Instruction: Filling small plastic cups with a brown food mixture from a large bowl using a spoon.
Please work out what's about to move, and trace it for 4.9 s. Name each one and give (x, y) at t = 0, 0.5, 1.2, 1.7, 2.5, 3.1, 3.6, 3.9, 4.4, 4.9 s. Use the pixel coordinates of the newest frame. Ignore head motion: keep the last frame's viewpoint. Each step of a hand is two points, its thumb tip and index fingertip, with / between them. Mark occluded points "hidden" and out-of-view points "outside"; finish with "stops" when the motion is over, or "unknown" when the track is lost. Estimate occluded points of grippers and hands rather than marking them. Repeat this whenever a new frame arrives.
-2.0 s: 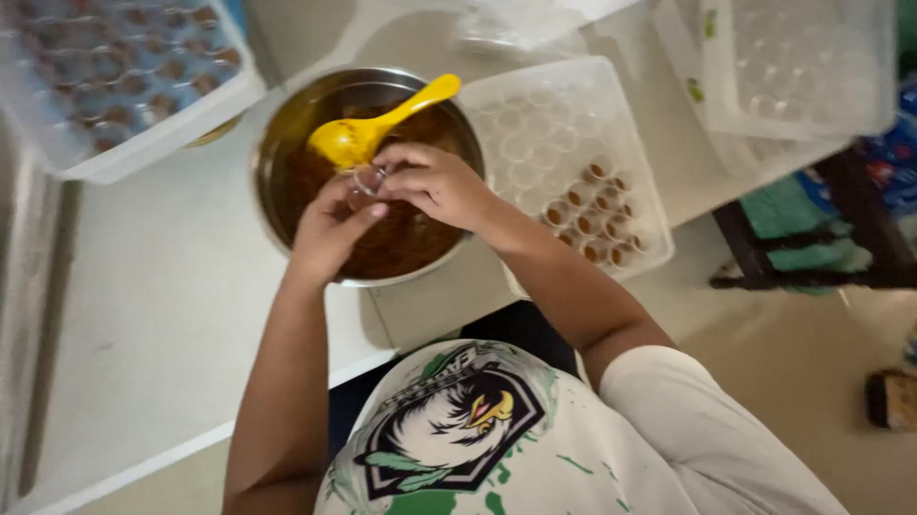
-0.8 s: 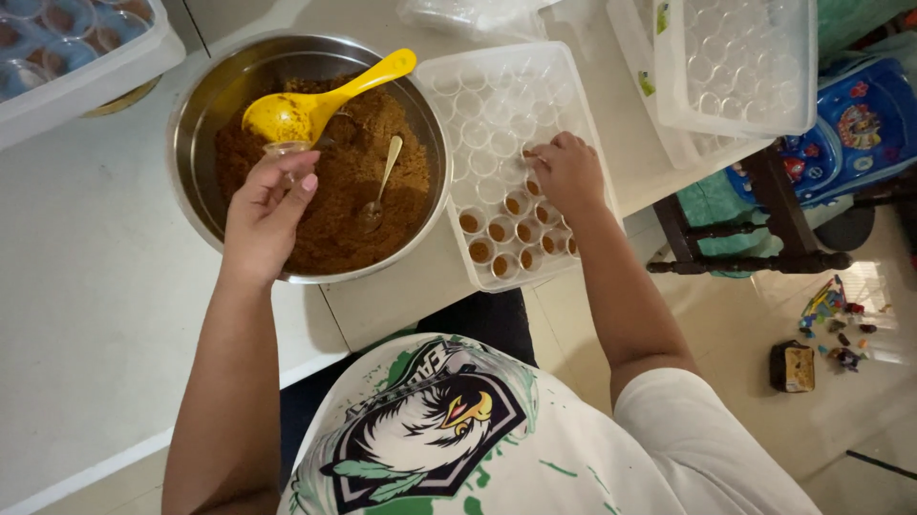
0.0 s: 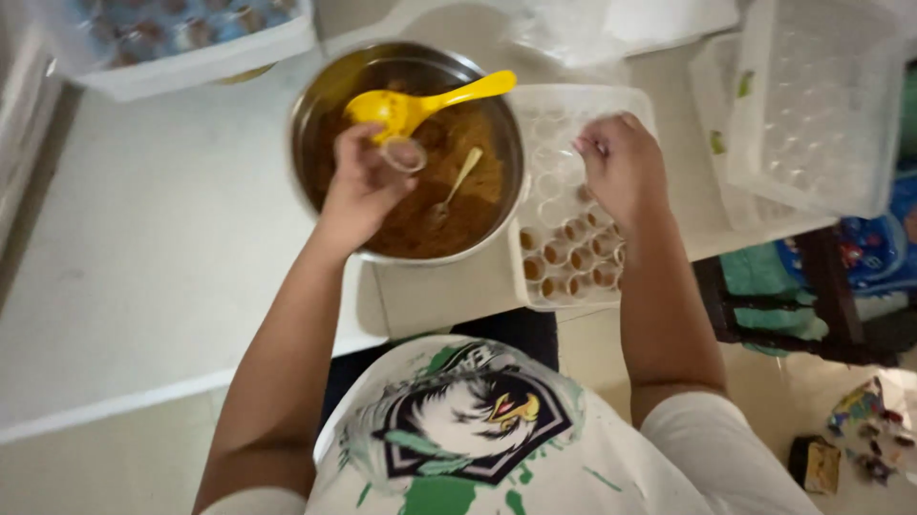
small metal spoon: (457, 183) (455, 184) (467, 174) (476, 165) (479, 162) (474, 164) (469, 165) (475, 158) (465, 110) (440, 115)
small clear plastic cup: (403, 154) (420, 164) (411, 151) (409, 151) (409, 153) (411, 152) (410, 152) (410, 151) (430, 173) (426, 173)
small clear plastic cup: (587, 147) (408, 137) (397, 126) (390, 125) (388, 128) (390, 126) (391, 128) (392, 127) (412, 140) (412, 138)
left hand: (409, 184)/(384, 136) (429, 199)/(428, 163) (425, 184)/(423, 150) (424, 182)/(419, 146) (422, 183)/(417, 148) (423, 183)/(417, 148) (424, 183)/(419, 151) (424, 184)/(418, 146) (438, 206)/(437, 161) (435, 208)/(434, 165)
right hand: (578, 141)/(586, 139) (461, 143)/(449, 134) (493, 166)/(485, 166) (508, 160)/(491, 158) (505, 156)/(492, 152) (504, 163)/(492, 163) (503, 158)/(488, 158) (513, 146)/(498, 147) (518, 96)/(509, 96) (501, 120)/(483, 111)

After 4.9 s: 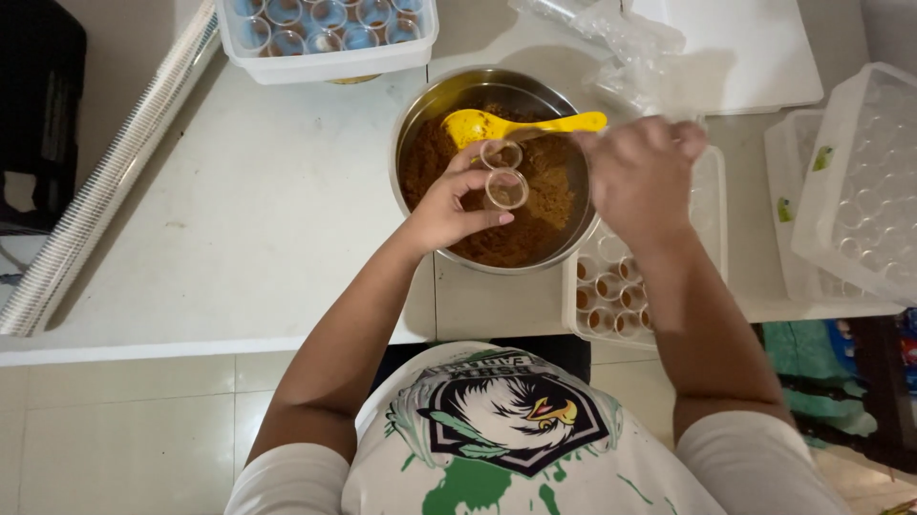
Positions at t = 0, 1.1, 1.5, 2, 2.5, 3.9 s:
small metal spoon: (552, 133) hidden hidden (597, 187) stops
small clear plastic cup: (500, 156) (500, 195) (500, 196) (498, 196) (496, 181) (667, 242)
left hand: (508, 221)/(514, 183) (493, 216)/(487, 189) (505, 214)/(501, 165) (509, 214)/(508, 166) (494, 210)/(495, 179) (505, 208)/(514, 196)
right hand: (587, 151)/(571, 141) (491, 231)/(511, 184) (499, 214)/(514, 173) (492, 218)/(509, 191) (507, 197)/(505, 186) (647, 265)/(648, 258)

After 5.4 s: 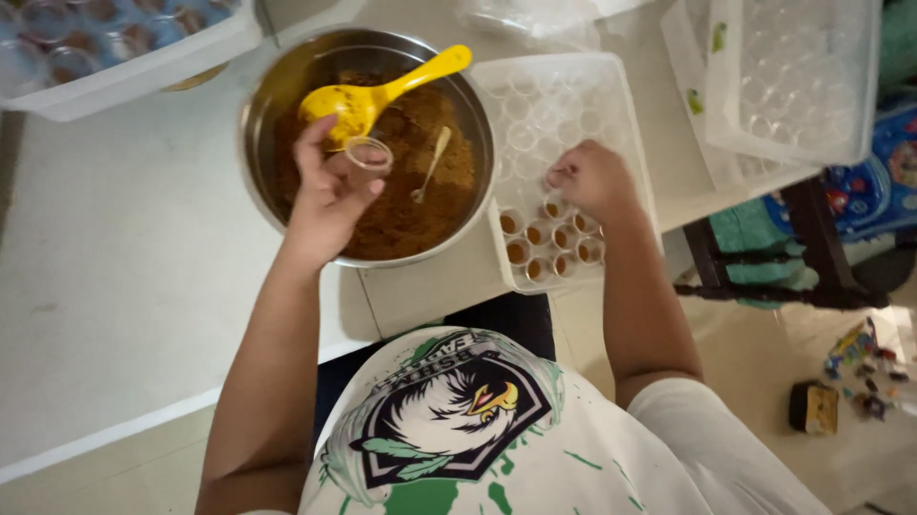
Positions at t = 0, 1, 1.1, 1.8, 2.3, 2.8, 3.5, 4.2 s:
small metal spoon: (431, 164) (425, 182) (422, 177) (444, 149) (455, 135) (458, 83) (456, 139) (434, 160)
small clear plastic cup: (368, 157) (367, 148) (368, 148) (367, 148) (364, 147) (382, 159) (383, 158) (384, 134)
small clear plastic cup: (555, 177) (350, 118) (353, 120) (350, 120) (347, 120) (363, 127) (365, 127) (372, 167)
left hand: (376, 184)/(339, 124) (384, 181)/(384, 149) (384, 182)/(386, 149) (386, 184)/(383, 153) (383, 181)/(380, 148) (398, 193)/(394, 158) (398, 196)/(398, 162) (369, 170)/(391, 179)
right hand: (547, 177)/(555, 171) (429, 161)/(432, 156) (433, 158)/(433, 155) (459, 146)/(456, 142) (468, 132)/(461, 128) (470, 73)/(471, 69) (471, 133)/(472, 141) (403, 137)/(402, 133)

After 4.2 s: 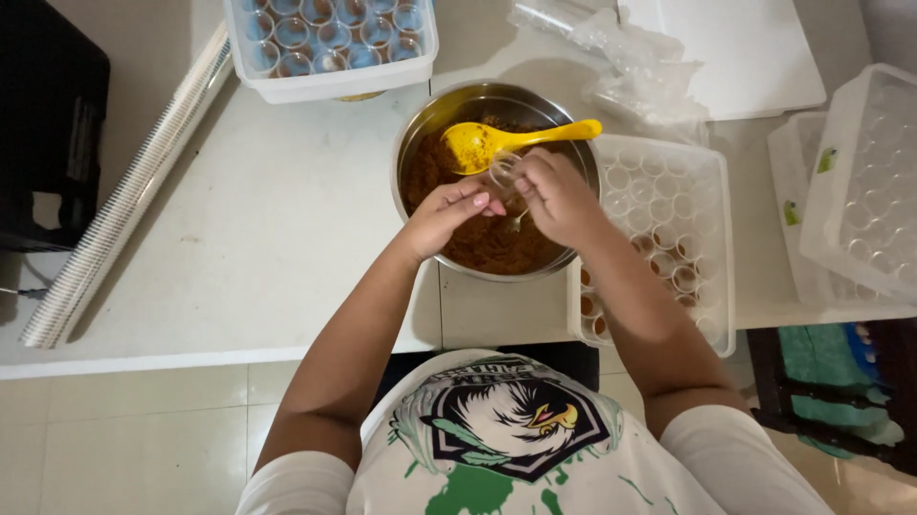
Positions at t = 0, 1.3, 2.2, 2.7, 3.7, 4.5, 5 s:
small clear plastic cup: (506, 170) (492, 181) (498, 177) (468, 170) (471, 173) (473, 173) (485, 178)
small clear plastic cup: (487, 195) (493, 196) (509, 202) (619, 196) (609, 267) hidden hidden
small clear plastic cup: hidden hidden hidden hidden hidden (589, 253) (564, 221)
left hand: (485, 196)/(499, 209) (501, 214)/(492, 169) (516, 228)/(519, 201) (488, 205)/(491, 183) (488, 205)/(496, 188) (492, 203)/(498, 189) (510, 232)/(511, 195)
right hand: (520, 176)/(521, 172) (491, 219)/(497, 175) (510, 188)/(503, 184) (641, 211)/(641, 206) (613, 284)/(614, 279) (594, 248)/(596, 245) (579, 210)/(580, 207)

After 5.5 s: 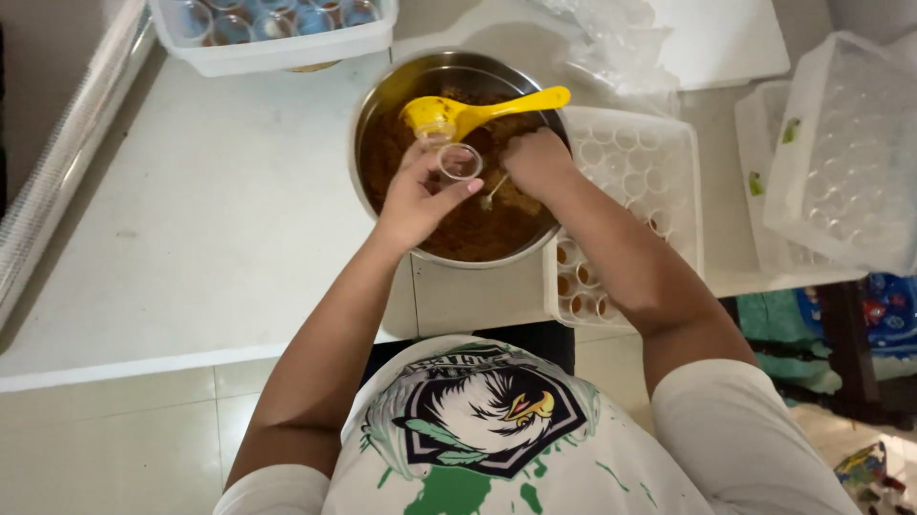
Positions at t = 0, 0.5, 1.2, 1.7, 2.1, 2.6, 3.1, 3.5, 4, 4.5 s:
small metal spoon: (499, 186) (501, 187) (504, 188) (529, 165) (525, 169) (521, 174) (532, 163) (515, 142) (526, 147) hidden
small clear plastic cup: (434, 134) (439, 140) (432, 128) (429, 127) (432, 123) (433, 126) (433, 127) (441, 138) (449, 136) (493, 139)
small clear plastic cup: (458, 162) (465, 159) (457, 152) (459, 153) (461, 150) (461, 152) (461, 152) (469, 162) (469, 168) (481, 185)
left hand: (475, 186)/(466, 161) (479, 185)/(472, 158) (475, 175)/(467, 146) (475, 177)/(464, 145) (477, 175)/(466, 143) (478, 176)/(467, 144) (478, 177)/(467, 145) (483, 188)/(473, 156) (483, 197)/(479, 165) (487, 214)/(489, 177)
right hand: (514, 163)/(516, 163) (513, 185)/(516, 177) (523, 188)/(520, 182) (545, 161)/(546, 159) (541, 166)/(543, 167) (544, 172)/(541, 171) (546, 159)/(551, 157) (541, 131)/(542, 130) (550, 132)/(551, 137) (511, 158)/(500, 148)

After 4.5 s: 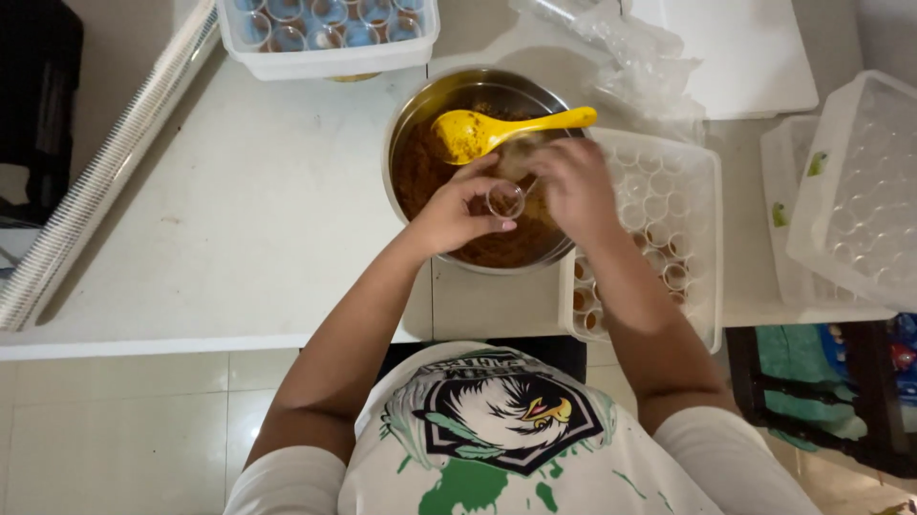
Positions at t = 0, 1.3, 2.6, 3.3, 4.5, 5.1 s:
small clear plastic cup: (519, 157) (501, 179) (504, 168) (479, 165) (488, 170) (490, 168)
small clear plastic cup: (504, 200) (498, 196) (506, 202) (596, 243) (583, 246) (583, 246)
left hand: (509, 228)/(513, 193) (504, 217)/(503, 161) (508, 231)/(516, 197) (482, 188)/(489, 177) (487, 193)/(495, 183) (485, 189)/(496, 181)
right hand: (535, 176)/(525, 166) (498, 217)/(503, 182) (522, 187)/(513, 177) (622, 254)/(619, 243) (670, 232)/(667, 219) (675, 225)/(682, 226)

